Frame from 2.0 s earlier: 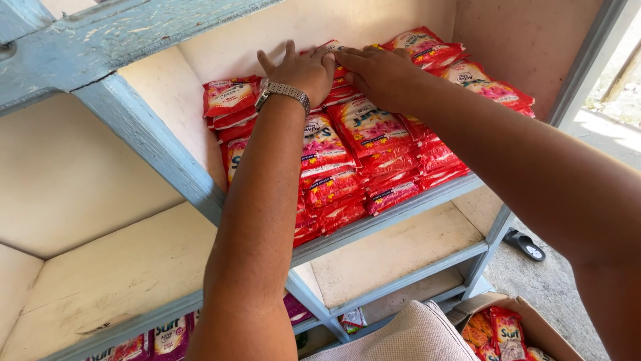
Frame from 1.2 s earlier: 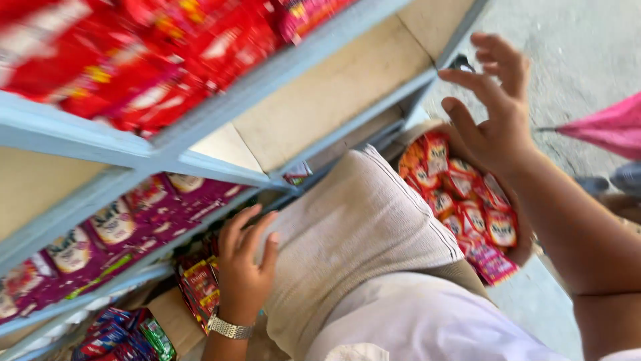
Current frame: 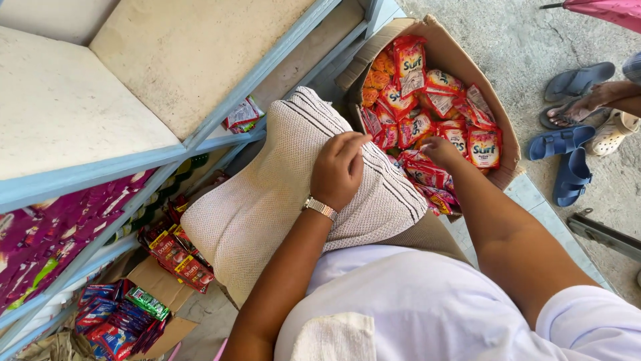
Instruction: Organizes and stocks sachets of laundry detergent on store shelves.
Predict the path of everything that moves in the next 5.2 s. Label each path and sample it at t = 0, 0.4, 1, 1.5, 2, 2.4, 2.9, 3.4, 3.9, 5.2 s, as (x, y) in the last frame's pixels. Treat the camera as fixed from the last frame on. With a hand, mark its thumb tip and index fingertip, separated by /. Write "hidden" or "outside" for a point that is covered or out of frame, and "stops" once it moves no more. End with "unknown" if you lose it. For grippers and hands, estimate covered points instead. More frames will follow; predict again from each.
red Surf detergent sachet strip: (410, 66) (410, 66) (406, 67) (401, 119) (374, 124) (237, 258) (166, 281) (96, 335) (148, 319) outside
left hand: (359, 150)/(365, 132) (355, 148)/(368, 134) (357, 148)/(367, 136) (354, 151)/(364, 142) (348, 162)/(344, 127) (316, 184)/(307, 154) (204, 226)/(220, 195) (115, 265)/(130, 239) (109, 272)/(128, 232) (95, 301)/(119, 252)
right hand: (422, 150)/(423, 142) (410, 119)/(415, 107) (412, 94)/(418, 88) (413, 144)/(409, 146) (411, 115)/(403, 114) (350, 190)/(347, 129) (316, 188)/(316, 161) (307, 210)/(308, 187) (313, 218)/(295, 198) (291, 220)/(288, 218)

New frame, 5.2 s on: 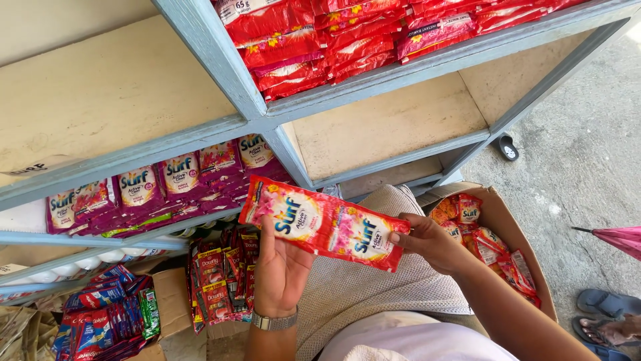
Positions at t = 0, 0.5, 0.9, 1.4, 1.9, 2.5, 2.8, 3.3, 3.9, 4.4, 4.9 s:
red Surf detergent sachet strip: (324, 225) (375, 234) (381, 247) (381, 244) (380, 258) (384, 266) (389, 272) (369, 246) (380, 225) (398, 204) outside
left hand: (263, 218)/(288, 197) (357, 242)/(348, 215) (384, 256)/(380, 238) (381, 250)/(380, 234) (357, 242)/(371, 243) (379, 251)/(383, 253) (397, 263)/(393, 256) (356, 241)/(367, 236) (372, 241)/(358, 211) (384, 217)/(370, 181) (486, 32)/outside
right hand: (394, 237)/(388, 237) (388, 230)/(393, 223) (380, 235)/(386, 226) (387, 223)/(381, 223) (373, 236)/(376, 208) (374, 250)/(372, 237) (371, 245)/(375, 238) (377, 249)/(377, 220) (401, 230)/(398, 204) (425, 222)/(416, 189) (584, 50)/outside

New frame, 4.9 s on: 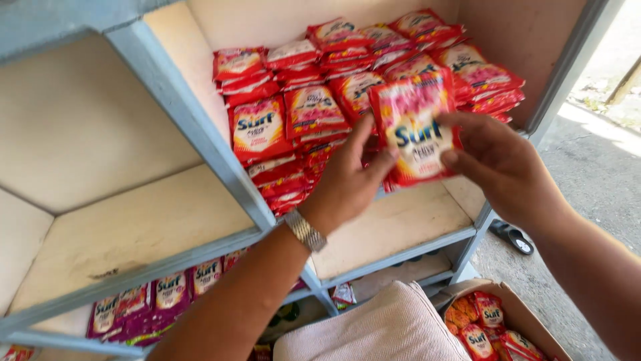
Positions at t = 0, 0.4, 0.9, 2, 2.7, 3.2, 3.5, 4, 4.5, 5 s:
red Surf detergent sachet strip: (416, 128) (394, 19) (386, 34) (372, 35) (386, 40) hidden hidden hidden hidden hidden
red Surf detergent sachet strip: (551, 348) (551, 348) (551, 348) (551, 348) (551, 348) (551, 348) (551, 348) (551, 348) (551, 348) (533, 330)
left hand: (397, 150)/(370, 111) (379, 40)/(366, 1) (386, 45)/(379, 7) (377, 54)/(377, 54) (368, 51)/(371, 19) (367, 294)/(372, 276) (451, 334)/(460, 315) (466, 336)/(471, 321) (470, 331)/(478, 319) (468, 329)/(475, 319)
right hand: (450, 157)/(440, 122) (421, 40)/(416, 6) (401, 30)/(404, 15) (379, 48)/(373, 31) (401, 54)/(388, 17) (489, 274)/(484, 258) (490, 319)/(485, 301) outside outside/(528, 346) outside/(529, 354)

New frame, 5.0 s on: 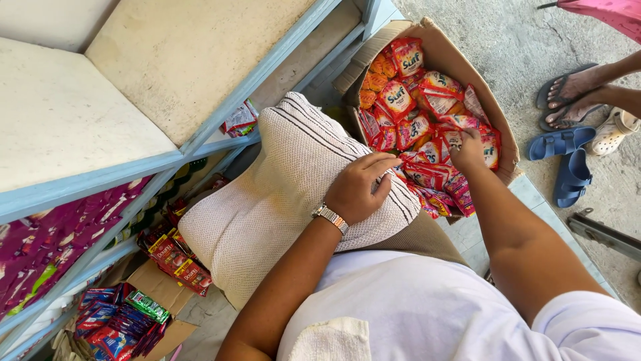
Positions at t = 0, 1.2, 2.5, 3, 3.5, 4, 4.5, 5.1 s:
red Surf detergent sachet strip: (468, 118) (304, 208) outside outside (287, 256) (262, 312) (238, 346) outside
left hand: (390, 176)/(399, 160) (348, 133)/(347, 113) (292, 260)/(283, 246) (251, 245)/(244, 184) (326, 210)/(342, 197) (270, 192)/(318, 176) (302, 260)/(301, 204) (308, 258)/(296, 203)
right hand: (450, 148)/(462, 131) (410, 187)/(398, 145) (337, 254)/(321, 211) (300, 222)/(298, 211) (326, 135)/(327, 134) (335, 253)/(298, 244) (335, 244)/(331, 170) (312, 242)/(302, 201)

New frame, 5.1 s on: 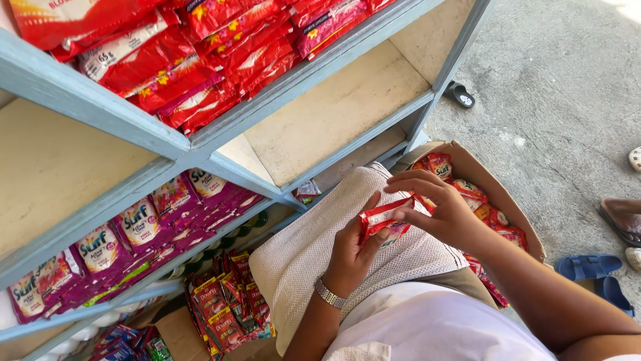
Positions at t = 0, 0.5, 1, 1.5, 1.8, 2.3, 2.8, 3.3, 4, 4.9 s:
red Surf detergent sachet strip: (388, 220) (385, 232) (386, 239) (378, 234) (358, 229) (361, 228) (350, 229) (361, 236) (357, 216) outside
left hand: (387, 231)/(378, 197) (387, 237)/(381, 209) (389, 240)/(384, 224) (381, 232)/(372, 223) (356, 227)/(352, 215) (359, 238)/(354, 212) (328, 217)/(339, 212) (346, 226)/(359, 219) (340, 219)/(332, 205) outside
right hand: (394, 216)/(387, 191) (385, 212)/(382, 193) (382, 231)/(367, 225) (377, 215)/(358, 210) (364, 217)/(354, 205) (363, 234)/(358, 224) (359, 224)/(353, 211) (359, 229)/(362, 208) (372, 222)/(368, 194) outside

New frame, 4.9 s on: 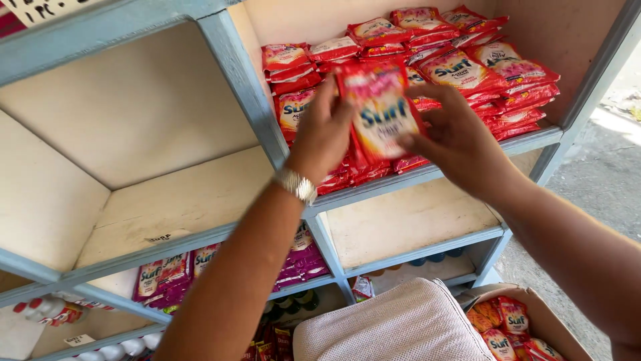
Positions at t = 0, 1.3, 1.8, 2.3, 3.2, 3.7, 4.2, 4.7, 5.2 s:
red Surf detergent sachet strip: (381, 110) (329, 94) (320, 110) hidden hidden hidden hidden hidden hidden
left hand: (356, 100)/(345, 81) (331, 83)/(323, 68) (324, 80)/(293, 67) (367, 138)/(372, 122) (482, 312)/(489, 296) (490, 309)/(493, 300) (488, 308)/(490, 301) stops
right hand: (404, 139)/(408, 95) (348, 93)/(345, 77) (353, 122)/(341, 96) (413, 162)/(403, 128) (516, 321)/(514, 313) outside outside outside outside

